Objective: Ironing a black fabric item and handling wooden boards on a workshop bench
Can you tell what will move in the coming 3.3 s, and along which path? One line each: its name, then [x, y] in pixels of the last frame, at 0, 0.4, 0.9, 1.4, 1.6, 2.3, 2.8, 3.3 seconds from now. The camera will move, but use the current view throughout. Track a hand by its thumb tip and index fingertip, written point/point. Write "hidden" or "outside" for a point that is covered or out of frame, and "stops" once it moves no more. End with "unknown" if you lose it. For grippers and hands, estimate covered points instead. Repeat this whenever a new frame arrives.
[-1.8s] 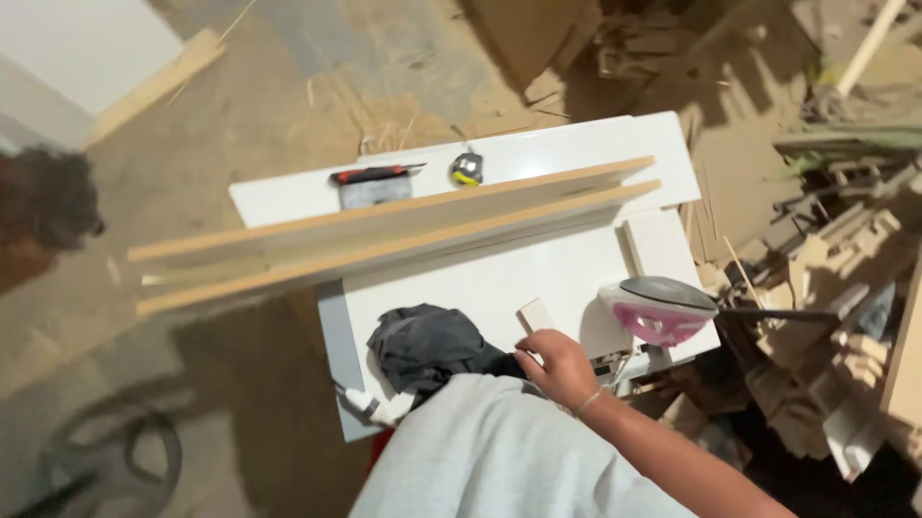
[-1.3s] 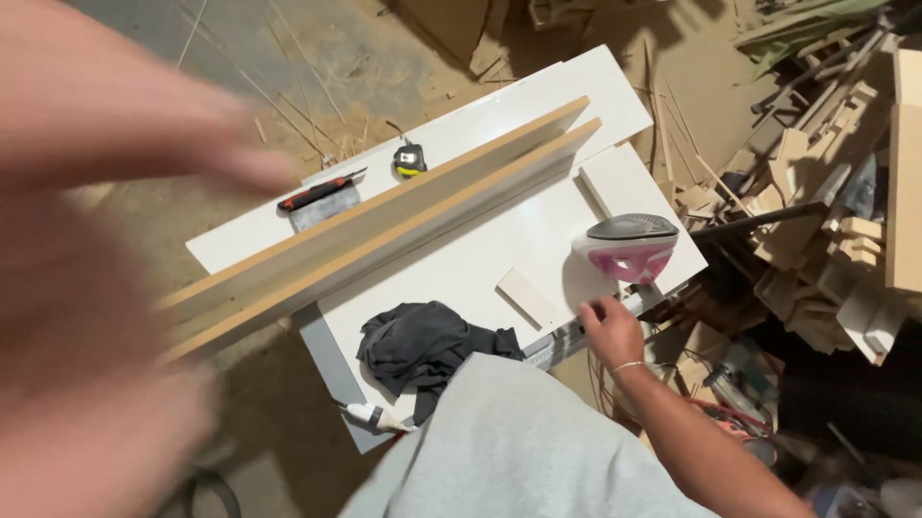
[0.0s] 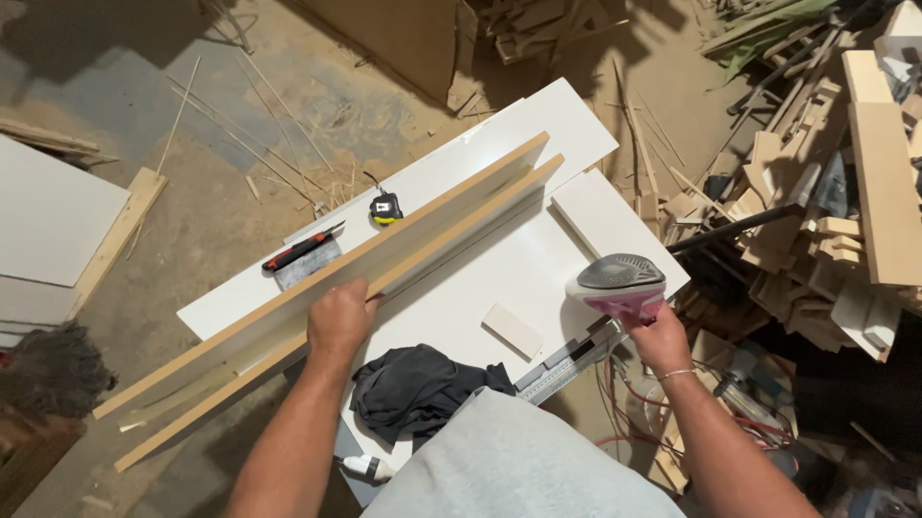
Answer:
long white laminated board: [360, 299] [371, 314] [389, 342] [359, 362] [353, 359] [362, 355] [384, 344] [386, 338]
left hand: [379, 302]/[359, 304] [369, 328]/[350, 329] [368, 359]/[354, 360] [364, 366]/[352, 364] [379, 355]/[361, 355] [395, 350]/[396, 333] [294, 418]/[262, 388] [132, 411]/[103, 427]
right hand: [615, 312]/[627, 305] [616, 311]/[627, 303] [616, 308]/[634, 299] [614, 341]/[629, 336] [520, 362]/[522, 335] [504, 304]/[521, 252] [494, 311]/[516, 250] [495, 310]/[512, 252]

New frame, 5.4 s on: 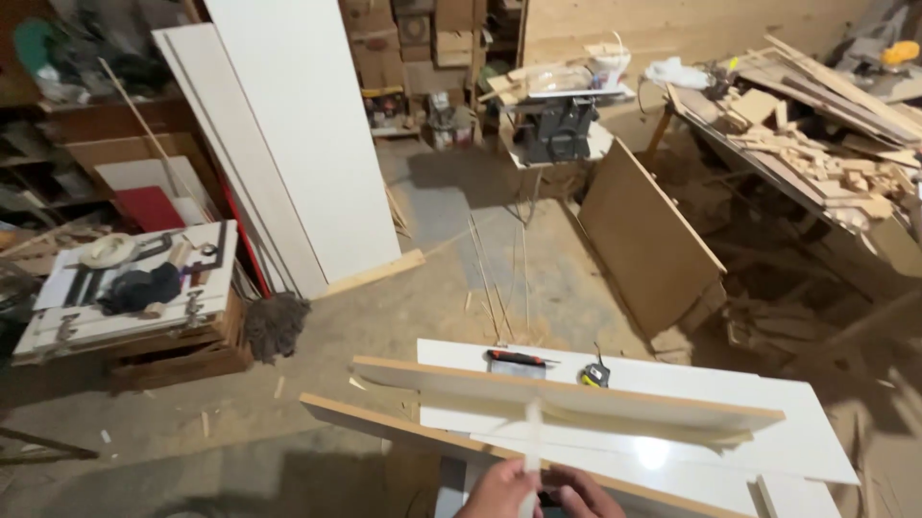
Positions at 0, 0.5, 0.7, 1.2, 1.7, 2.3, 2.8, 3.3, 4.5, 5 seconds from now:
white edge banding strip: [533, 439] [540, 458] [543, 466] [551, 487] [562, 499] [580, 471] [581, 477] [579, 477] [532, 470] [525, 462]

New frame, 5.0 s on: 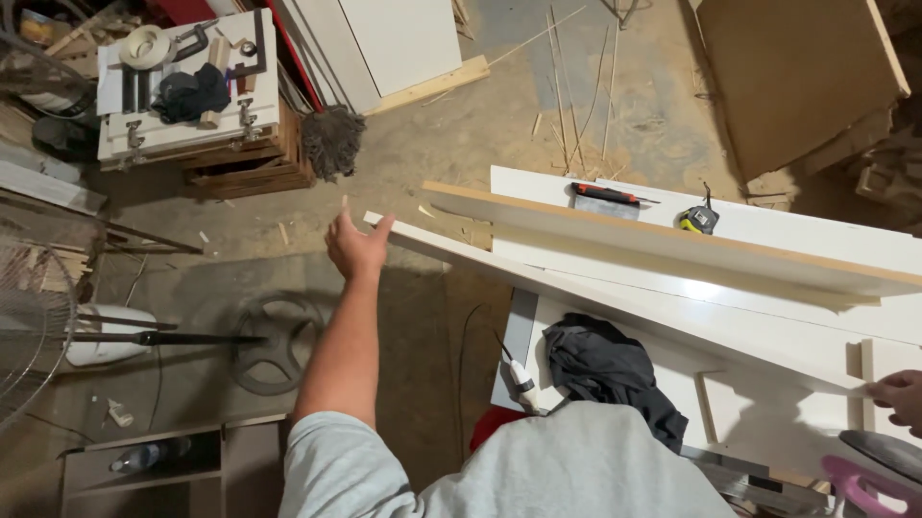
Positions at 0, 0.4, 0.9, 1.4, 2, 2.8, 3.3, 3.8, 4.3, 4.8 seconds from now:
long white laminated board: [591, 307] [591, 307] [591, 307] [591, 307] [591, 307] [601, 305] [570, 298] stops
white edge banding strip: [598, 298] [595, 295] [561, 293] [556, 293] [579, 298] [600, 300] [579, 292] stops
black cloth: [608, 367] [608, 367] [608, 367] [608, 367] [608, 367] [608, 367] [610, 359] [668, 417] outside outside
left hand: [391, 216]/[359, 212] [371, 214]/[369, 222] [362, 217]/[356, 219] [360, 217]/[356, 225] [367, 220]/[361, 221] [430, 219]/[418, 214] [598, 386]/[611, 360] [644, 389]/[640, 394] [780, 24]/[751, 59] outside
right hand: [863, 378]/[870, 390] [862, 384]/[869, 396] [867, 397]/[876, 403] [869, 392]/[874, 397] [871, 388]/[888, 389] [726, 362]/[730, 361] [655, 375]/[653, 378] [742, 489]/[746, 480] outside outside

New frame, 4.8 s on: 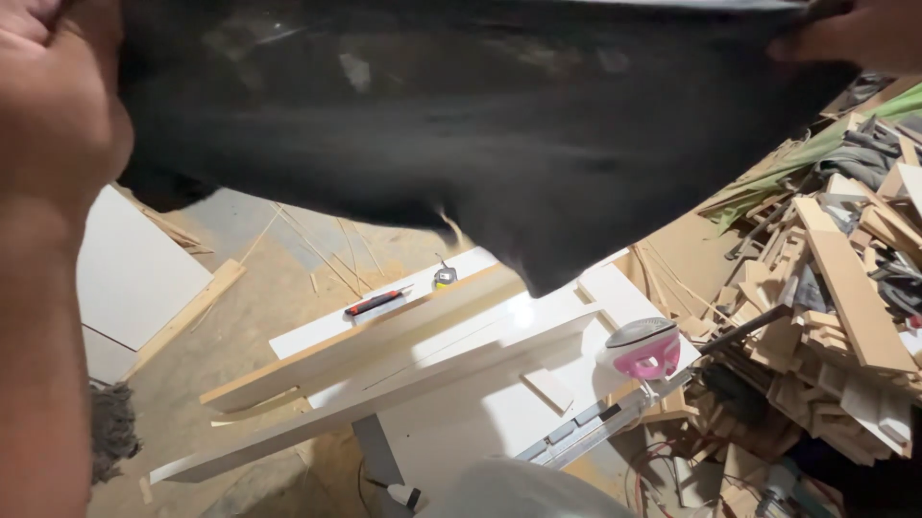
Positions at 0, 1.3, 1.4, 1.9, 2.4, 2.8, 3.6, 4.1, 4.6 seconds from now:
long white laminated board: [396, 400] [396, 400] [396, 400] [396, 400] [396, 400] [396, 400] [418, 384] [422, 377] [413, 374]
white edge banding strip: [396, 388] [396, 388] [396, 388] [396, 388] [396, 388] [396, 388] [231, 442] [227, 432] [235, 431]
black cloth: [475, 122] [513, 228] [519, 228] [514, 266] [478, 309] [466, 327] [474, 321] [469, 321] [487, 312]
left hand: outside/[114, 53] [282, 297]/[292, 306] [285, 298]/[294, 308] [321, 311]/[330, 323] [348, 407]/[353, 388] [375, 437]/[368, 424] [348, 378]/[340, 381] [341, 374]/[329, 359] [439, 260]/[417, 278]
right hand: [761, 57]/[769, 38] [726, 118]/[724, 120] [711, 126]/[708, 129] [663, 191]/[656, 196] [618, 297]/[608, 291] [584, 329]/[592, 313] [510, 371]/[507, 330] stops

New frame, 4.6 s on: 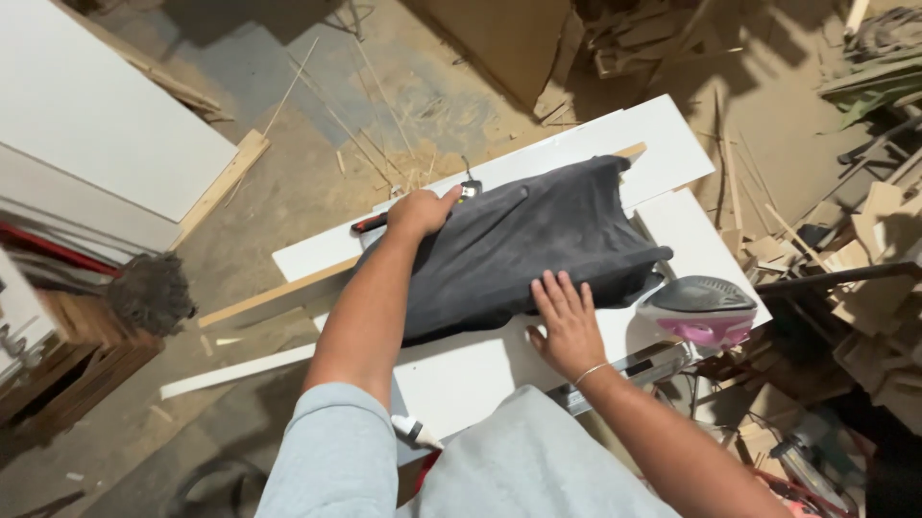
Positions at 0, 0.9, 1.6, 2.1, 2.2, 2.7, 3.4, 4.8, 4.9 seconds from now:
long white laminated board: [425, 319] [459, 294] [408, 340] [366, 366] [365, 367] [349, 383] [380, 362] [401, 372] [412, 363]
black cloth: [519, 248] [531, 256] [486, 294] [475, 299] stops
left hand: [462, 189]/[436, 204] [498, 271]/[491, 271] [307, 315]/[307, 319] [346, 354]/[343, 357] [344, 353]/[341, 356] [352, 344]/[342, 357] [317, 357]/[316, 367] [511, 309]/[501, 282] [521, 306]/[512, 284]

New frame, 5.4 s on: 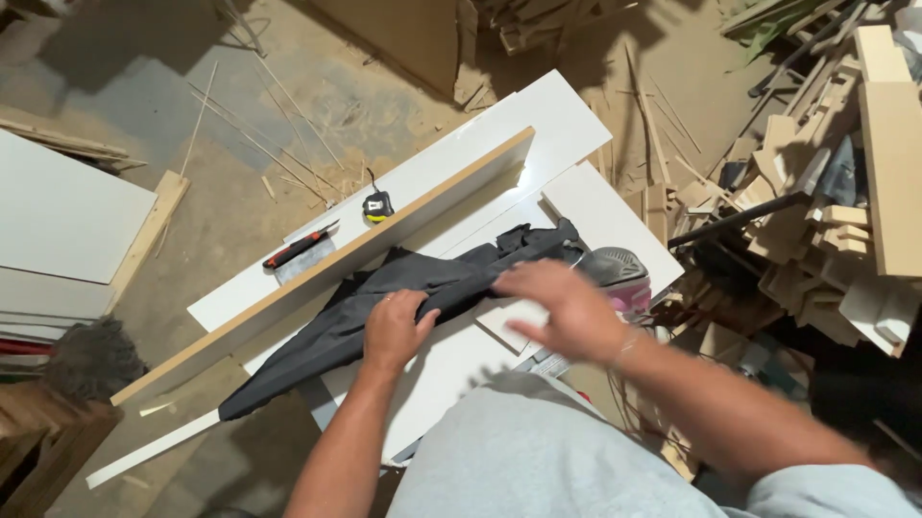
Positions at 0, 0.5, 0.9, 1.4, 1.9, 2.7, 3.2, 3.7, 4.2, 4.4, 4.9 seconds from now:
pink and white clothes iron: [617, 278] [617, 278] [617, 278] [617, 278] [617, 278] [610, 279] [588, 285] [530, 257] [524, 257] [523, 258] [465, 286]
long white laminated board: [353, 350] [363, 336] [371, 328] [370, 330] [367, 333] [360, 342] [349, 350] [325, 364] stops
black cloth: [403, 302] [409, 293] [412, 288] [405, 293] [400, 295] [413, 291] [401, 295] [377, 312] [374, 314] stops
left hand: [436, 314]/[425, 299] [457, 304]/[446, 289] [462, 303]/[451, 288] [492, 284]/[479, 271] [487, 287]/[476, 274] [433, 320]/[419, 301] [437, 320]/[421, 302] [441, 320]/[422, 306] [439, 319]/[420, 306] [438, 320]/[420, 306] [376, 353]/[361, 338]
right hand: [508, 319]/[497, 282] [557, 229]/[557, 226] [555, 237]/[562, 239] [553, 251]/[541, 236] [552, 249]/[542, 238] [629, 327]/[632, 302] [586, 324]/[598, 309] [522, 267]/[547, 243] [518, 255]/[554, 245] [518, 256]/[553, 246] [452, 284]/[485, 272]

